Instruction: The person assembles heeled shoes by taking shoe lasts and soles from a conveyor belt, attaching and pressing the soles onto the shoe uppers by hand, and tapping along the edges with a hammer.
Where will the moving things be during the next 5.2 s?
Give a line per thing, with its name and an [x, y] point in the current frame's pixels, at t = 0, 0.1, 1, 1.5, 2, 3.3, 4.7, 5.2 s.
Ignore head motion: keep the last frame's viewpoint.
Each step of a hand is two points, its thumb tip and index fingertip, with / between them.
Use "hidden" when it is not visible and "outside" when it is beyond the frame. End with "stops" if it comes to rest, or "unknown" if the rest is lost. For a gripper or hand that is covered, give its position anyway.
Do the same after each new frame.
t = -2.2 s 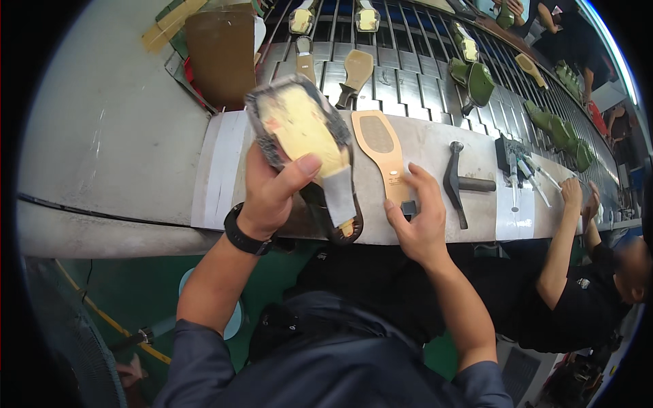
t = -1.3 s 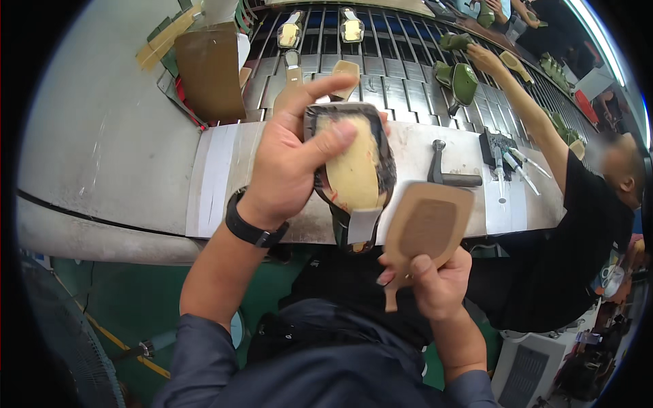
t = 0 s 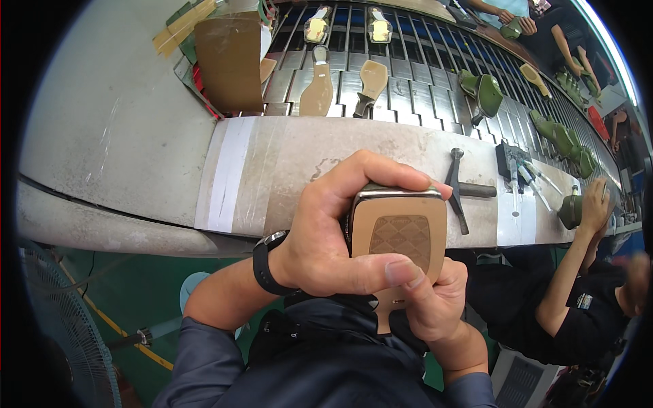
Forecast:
green shoe last with metallic upper: [386, 219] [386, 218] [371, 200] [380, 189] [350, 202] [309, 192] [372, 205] [353, 187]
tan heeled sole: [398, 250] [398, 249] [412, 220] [428, 196] [372, 247] [284, 220] [361, 223] [367, 216]
left hand: [403, 280]/[417, 177] [402, 273]/[416, 177] [366, 110]/[433, 137] [405, 141]/[428, 103] [341, 194]/[367, 181] [256, 140]/[264, 147] [284, 93]/[328, 131] [341, 109]/[381, 143]
right hand: [406, 266]/[386, 281] [406, 266]/[385, 281] [426, 224]/[389, 230] [449, 190]/[414, 192] [388, 254]/[360, 273] [323, 239]/[337, 241] [406, 255]/[406, 247] [388, 195]/[380, 157]

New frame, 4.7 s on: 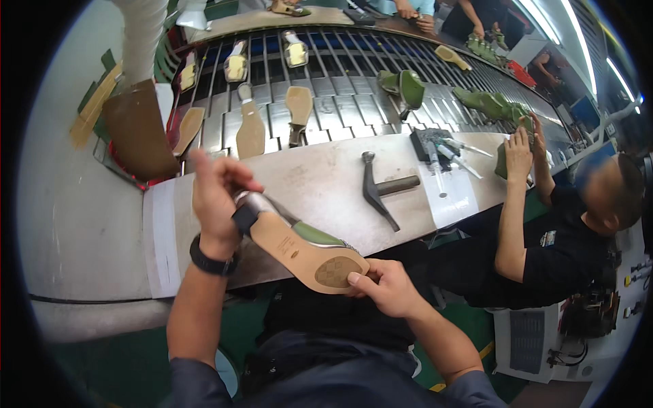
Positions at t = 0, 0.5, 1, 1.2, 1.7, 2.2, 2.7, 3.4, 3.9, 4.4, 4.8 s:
green shoe last with metallic upper: [306, 235] [281, 227] [278, 223] [277, 222] [302, 232] [299, 239] [310, 237] [315, 237] [307, 234] [307, 217] [300, 224]
tan heeled sole: [301, 255] [301, 251] [295, 245] [294, 244] [293, 248] [321, 242] [332, 236] [336, 235] [331, 239] [312, 237] [311, 246]
left hand: [196, 152]/[246, 176] [250, 153]/[299, 173] [245, 162]/[301, 181] [244, 162]/[300, 182] [267, 163]/[284, 166] [313, 157]/[322, 169] [327, 151]/[326, 167] [312, 139]/[329, 165] [292, 157]/[305, 161] [273, 232]/[266, 188] [296, 285]/[277, 240]
right hand: [355, 269]/[353, 261] [315, 225]/[296, 193] [313, 219]/[294, 196] [303, 219]/[292, 193] [303, 196]/[303, 180] [315, 207]/[330, 196] [315, 214]/[334, 218] [314, 198]/[325, 192] [299, 214]/[309, 194] [328, 239]/[319, 198] [324, 236]/[311, 194]

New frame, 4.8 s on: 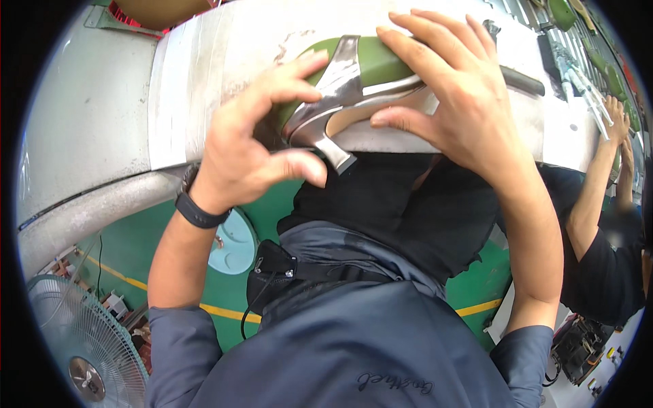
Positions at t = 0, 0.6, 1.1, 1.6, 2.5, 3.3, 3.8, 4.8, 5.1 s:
green shoe last with metallic upper: [362, 71] [374, 67] [396, 59] [414, 59] [424, 56] [425, 61] [408, 62] [424, 65] [429, 48]
tan heeled sole: [372, 110] [392, 107] [401, 100] [439, 82] [452, 62] [456, 63] [413, 99] [441, 78] [452, 65]
black cobbler's hammer: [510, 74] [510, 74] [510, 74] [505, 92] [541, 80] [514, 129] [480, 161] [553, 87] [536, 75]
left hand: [332, 169]/[316, 90] [349, 102]/[339, 83] [379, 96]/[375, 28] [431, 98]/[446, 6] [412, 113]/[461, 22] [417, 112]/[461, 15] [419, 62]/[422, 24] [446, 101]/[434, 29] [444, 87]/[434, 12]
right hand: [396, 102]/[390, 28] [391, 104]/[400, 36] [411, 91]/[410, 23] [521, 102]/[504, 69] [503, 76]/[496, 53] [464, 115]/[480, 76] [439, 129]/[457, 94] [505, 64]/[503, 47] [496, 44]/[490, 45]

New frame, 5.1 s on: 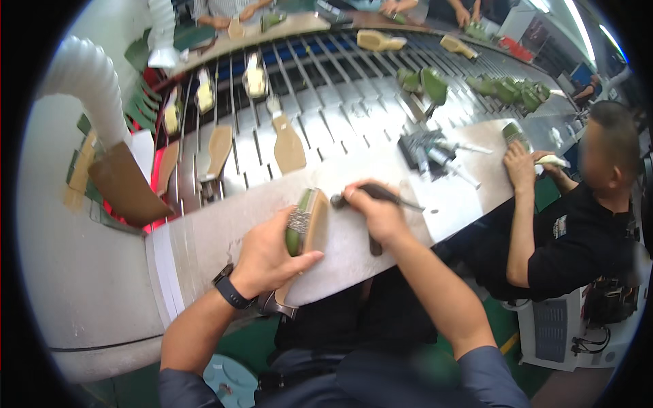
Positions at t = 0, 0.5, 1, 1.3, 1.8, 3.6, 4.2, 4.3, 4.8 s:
green shoe last with metallic upper: [297, 233] [280, 234] [261, 280] [261, 272] [262, 274] [277, 253] [289, 254] [289, 255] [295, 257]
tan heeled sole: [314, 235] [309, 227] [305, 295] [291, 273] [292, 278] [309, 253] [312, 250] [312, 250] [318, 247]
black cobbler's hammer: [380, 196] [415, 272] [366, 285] [358, 304] [349, 295] [367, 309] [345, 222] [338, 220] [337, 216]
left hand: [314, 251]/[294, 204] [315, 240]/[302, 173] [319, 288]/[297, 242] [317, 304]/[275, 275] [309, 305]/[282, 281] [318, 283]/[300, 260] [322, 295]/[311, 275] [323, 300]/[312, 278] [327, 303]/[317, 281]
right hand: [349, 189]/[348, 190] [378, 265]/[373, 225] [334, 288]/[319, 259] [340, 295]/[332, 284] [341, 292]/[325, 281] [349, 315]/[345, 294] [326, 234]/[320, 233] [320, 231]/[314, 231] [312, 223]/[315, 224]

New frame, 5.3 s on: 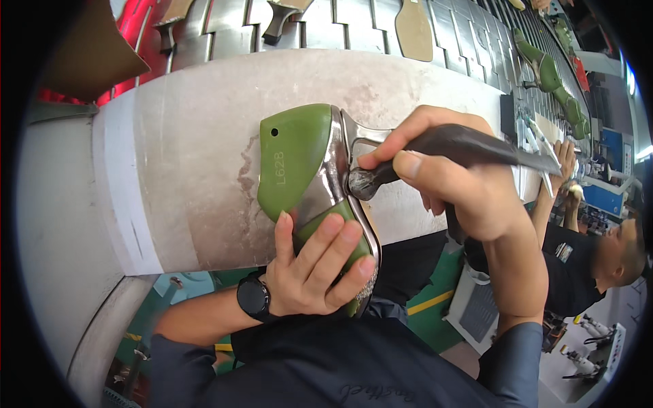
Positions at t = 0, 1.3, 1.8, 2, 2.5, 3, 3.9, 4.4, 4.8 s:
green shoe last with metallic upper: [311, 194] [398, 256] [520, 38] [506, 42] [516, 50] stops
tan heeled sole: [365, 209] [342, 296] [500, 46] hidden hidden hidden hidden hidden hidden
black cobbler's hammer: [454, 146] [437, 174] [437, 174] [437, 174] [462, 165] [538, 285] stops
tan heeled sole: [285, 12] [285, 12] [285, 12] [285, 12] outside [425, 85] [381, 82] [440, 121] [417, 105]
green shoe last with metallic upper: hidden outside outside outside outside outside outside [273, 141] [231, 267]
left hand: [360, 265]/[373, 255] [120, 304]/[259, 141] [392, 288]/[425, 265] outside [316, 24]/[284, 13] [383, 88]/[420, 77] outside [233, 194]/[201, 121] [172, 283]/[113, 232]
right hand: [403, 154]/[387, 155] [482, 215]/[412, 193] [517, 32]/[515, 38] [510, 40]/[521, 52] [438, 161]/[451, 121] [381, 150]/[410, 99] [369, 175]/[380, 148] [481, 136]/[453, 112] [422, 86]/[405, 139]

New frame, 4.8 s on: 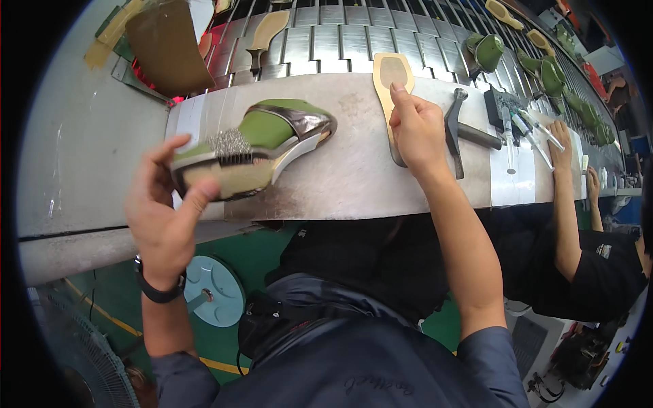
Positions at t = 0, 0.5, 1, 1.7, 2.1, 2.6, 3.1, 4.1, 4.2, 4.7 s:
tan heeled sole: [393, 97] [425, 180] [426, 235] [364, 240] [366, 243] [392, 234] [335, 274] [404, 168] [403, 168] [326, 203]
green shoe last with metallic upper: [255, 148] [237, 94] [327, 152] [304, 201] [304, 191] [313, 228] [230, 235] [343, 162] [336, 182] [281, 92]
left hand: [214, 173]/[195, 130] [213, 43]/[231, 15] [331, 62]/[358, 33] [385, 300]/[420, 109] [398, 232]/[420, 108] [356, 113]/[439, 100] [344, 201]/[356, 174] [330, 33]/[424, 34] [359, 58]/[426, 32] [279, 77]/[353, 62]
right hand: [394, 84]/[394, 127] [441, 228]/[436, 209] [423, 247]/[395, 230] [364, 255]/[338, 251] [369, 258]/[344, 255] [398, 232]/[361, 236] [327, 277]/[325, 285] [432, 159]/[383, 175] [428, 164]/[383, 174] [349, 222]/[341, 224]

